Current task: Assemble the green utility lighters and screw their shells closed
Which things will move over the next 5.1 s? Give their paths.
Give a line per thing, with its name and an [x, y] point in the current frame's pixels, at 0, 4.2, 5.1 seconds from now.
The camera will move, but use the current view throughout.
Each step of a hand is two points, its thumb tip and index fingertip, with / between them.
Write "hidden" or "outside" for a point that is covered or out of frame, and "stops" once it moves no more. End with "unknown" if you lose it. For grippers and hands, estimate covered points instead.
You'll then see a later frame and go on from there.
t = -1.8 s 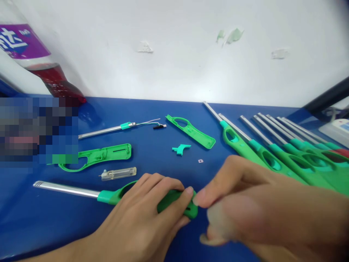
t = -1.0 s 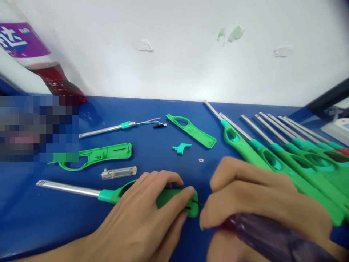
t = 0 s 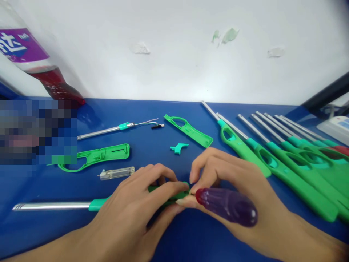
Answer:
purple and red screwdriver: [213, 201] hidden [228, 220]
left hand: [178, 195]/[190, 190] [181, 208]/[188, 197] [181, 207]/[189, 200]

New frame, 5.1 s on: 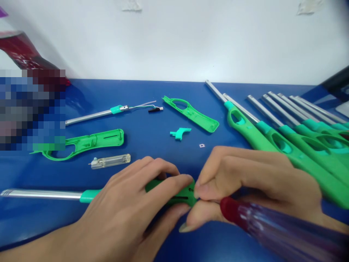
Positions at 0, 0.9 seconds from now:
purple and red screwdriver: [243, 215] [235, 232]
left hand: [184, 198]/[192, 189] [163, 210]/[191, 190]
right hand: [180, 216]/[204, 208] [189, 197]/[219, 216]

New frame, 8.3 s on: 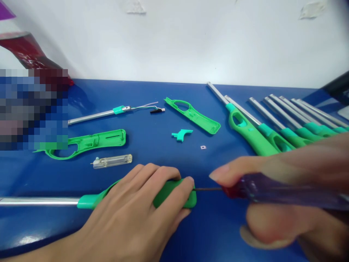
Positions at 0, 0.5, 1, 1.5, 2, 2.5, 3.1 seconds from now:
green utility lighter: [101, 199] [102, 200] [101, 199] [100, 199] [99, 200] [97, 200] [92, 213]
purple and red screwdriver: hidden hidden [244, 169] [241, 166] [237, 148] [223, 168] [201, 167]
left hand: [185, 205]/[190, 189] [185, 203]/[191, 186] [185, 200]/[193, 188] [175, 197]/[192, 185] [182, 200]/[194, 186] [179, 201]/[190, 188] [159, 217]/[190, 195]

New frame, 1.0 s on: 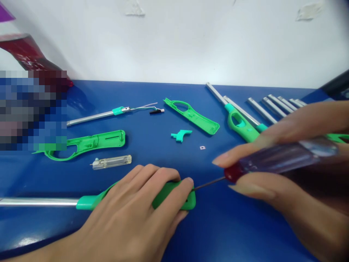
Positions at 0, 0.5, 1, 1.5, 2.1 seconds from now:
green utility lighter: [101, 199] [100, 200] [99, 200] [97, 201] [91, 213]
purple and red screwdriver: [243, 169] [239, 165] [235, 149] [222, 168] [200, 167]
left hand: [184, 200]/[192, 188] [175, 198]/[191, 185] [181, 200]/[193, 186] [179, 201]/[190, 188] [159, 218]/[190, 196]
right hand: [242, 173]/[238, 157] [243, 158]/[232, 126] [226, 145]/[223, 120] [200, 157]/[191, 147] [191, 228]/[197, 189]

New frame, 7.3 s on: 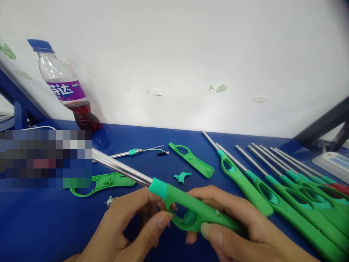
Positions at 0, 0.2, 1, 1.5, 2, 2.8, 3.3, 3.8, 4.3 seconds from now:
green utility lighter: [177, 199] [203, 159] [202, 156] [205, 158] [205, 159] [206, 162] stops
green lighter shell half with slot: [103, 182] [103, 182] [103, 182] [103, 182] [103, 182] [103, 182] [103, 182] [104, 183] [124, 248]
left hand: [168, 203]/[169, 220] [155, 198]/[170, 196] [164, 233]/[184, 248] [167, 235]/[186, 251] [170, 237]/[184, 259] [141, 156]/[138, 168] [136, 141]/[129, 146] [131, 175]/[125, 177] [152, 218]/[147, 228]
right hand: [199, 224]/[173, 201] [214, 176]/[200, 165] [218, 169]/[209, 154] [216, 170]/[212, 160] [203, 182]/[196, 169] [203, 181]/[202, 169] [205, 181]/[198, 173] [207, 196]/[198, 200] [199, 212]/[195, 225]

